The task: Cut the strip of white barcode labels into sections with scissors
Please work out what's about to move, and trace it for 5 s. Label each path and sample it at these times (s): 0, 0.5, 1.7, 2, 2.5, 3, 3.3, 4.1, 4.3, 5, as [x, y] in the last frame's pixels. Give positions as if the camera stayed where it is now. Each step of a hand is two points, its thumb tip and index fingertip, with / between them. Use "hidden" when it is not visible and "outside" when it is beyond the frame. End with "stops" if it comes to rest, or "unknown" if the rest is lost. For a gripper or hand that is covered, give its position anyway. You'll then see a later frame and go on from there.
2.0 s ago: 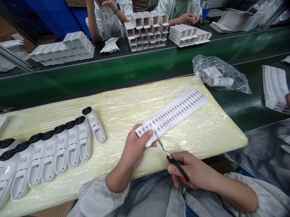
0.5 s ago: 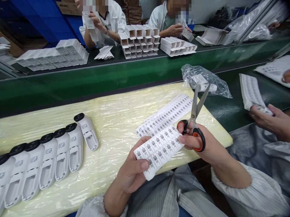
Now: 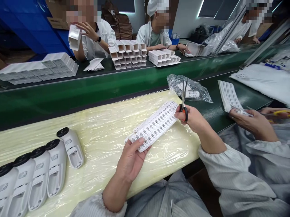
black and orange scissors: [183, 104] [183, 102] [158, 186] [147, 173] [147, 171] [148, 171] [148, 171] [148, 171] [148, 171] [147, 166]
strip of white barcode labels: [153, 130] [154, 126] [145, 130] [145, 132] stops
left hand: [147, 137]/[140, 131] [140, 138]/[137, 131] [131, 143]/[127, 142] [131, 143]/[128, 143] [132, 145]/[129, 144] stops
right hand: [174, 115]/[179, 111] [176, 107]/[180, 105] [159, 203]/[161, 215] [142, 184]/[150, 197] [139, 186]/[149, 190] [141, 181]/[149, 192] [141, 183]/[151, 191] [139, 184]/[152, 190] [137, 184]/[151, 188] [137, 178]/[153, 186]

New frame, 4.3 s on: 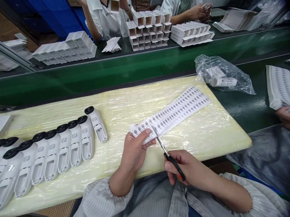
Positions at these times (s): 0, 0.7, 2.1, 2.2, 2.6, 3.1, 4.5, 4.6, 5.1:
black and orange scissors: [168, 156] [166, 151] [221, 92] [222, 87] [218, 84] [210, 87] [173, 156] [170, 156] [172, 156]
strip of white barcode labels: [168, 118] [167, 118] [184, 111] [190, 107] [179, 104] [160, 119] [171, 117] [166, 118] [170, 118]
left hand: [154, 129]/[150, 127] [155, 129]/[150, 129] [194, 93]/[200, 106] unknown
right hand: [158, 165]/[169, 171] [158, 160]/[171, 169] [202, 106]/[204, 102] [205, 99]/[208, 97] [203, 86]/[212, 87] [201, 93]/[204, 94] [167, 164]/[172, 174] stops

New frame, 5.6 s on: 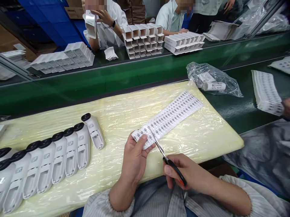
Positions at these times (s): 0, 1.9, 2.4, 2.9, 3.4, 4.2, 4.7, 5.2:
black and orange scissors: [166, 159] hidden [191, 110] [213, 91] [201, 95] [178, 170] [174, 165] [175, 164]
strip of white barcode labels: [165, 122] hidden [163, 131] [162, 126] [161, 124] [169, 122] [167, 124] [167, 124]

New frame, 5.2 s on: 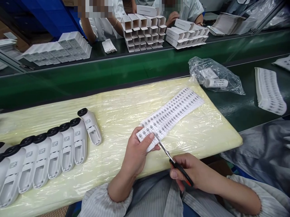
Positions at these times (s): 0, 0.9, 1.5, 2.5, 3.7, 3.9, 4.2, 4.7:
black and orange scissors: [173, 161] [168, 151] [189, 130] hidden [219, 84] [196, 87] [189, 91] [214, 124]
strip of white barcode labels: [166, 121] [164, 126] [163, 148] [170, 129] [174, 111] [171, 111] [172, 109] [175, 105]
left hand: [158, 133]/[148, 132] [158, 136]/[148, 133] [162, 148]/[157, 138] [168, 131]/[157, 123] [156, 122]/[146, 117] [153, 124]/[150, 121] [151, 127]/[158, 122] [163, 123]/[159, 121]
right hand: [167, 177]/[177, 182] [160, 163]/[170, 166] [171, 151]/[178, 140] unknown

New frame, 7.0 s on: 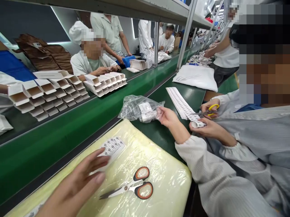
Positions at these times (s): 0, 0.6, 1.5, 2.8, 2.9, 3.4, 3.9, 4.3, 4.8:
white label roll with handwriting: [150, 116] [164, 126] [163, 137] [147, 158] [148, 161] [151, 149] [147, 149] [149, 149] [150, 150]
clear plastic bag: [141, 109] [156, 118] [152, 114] [154, 117] stops
right hand: [154, 105]/[153, 110] [170, 137]/[161, 132] [180, 123]/[172, 123] [144, 194]/[140, 156] [142, 200]/[143, 149] [143, 180]/[157, 138] [156, 156]/[154, 148] [160, 154]/[157, 150] [164, 151]/[160, 151]

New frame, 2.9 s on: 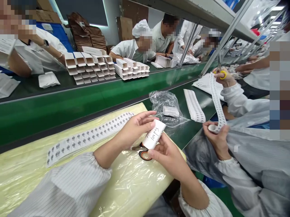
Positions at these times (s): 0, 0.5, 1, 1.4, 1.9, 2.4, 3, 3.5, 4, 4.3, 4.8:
white label roll with handwriting: [154, 134] [158, 127] [156, 126] [158, 127] [158, 128] [159, 127] [156, 126] [137, 136] [115, 148] [102, 148] [91, 156]
left hand: [158, 123]/[157, 113] [158, 134]/[155, 121] [155, 128]/[153, 120] [155, 124]/[154, 120] [155, 125]/[153, 123] [156, 133]/[149, 119] [154, 130]/[147, 123] [128, 151]/[122, 126] [100, 153]/[99, 130] [97, 148]/[95, 129] [90, 160]/[103, 138]
right hand: [146, 153]/[153, 125] [150, 141]/[166, 121] [164, 129]/[163, 125] [167, 129]/[164, 128] [171, 128]/[166, 130] [168, 135]/[167, 131] [169, 130]/[165, 129] [146, 139]/[146, 138] [122, 146]/[125, 138] [113, 159]/[105, 156] [102, 164]/[100, 162]

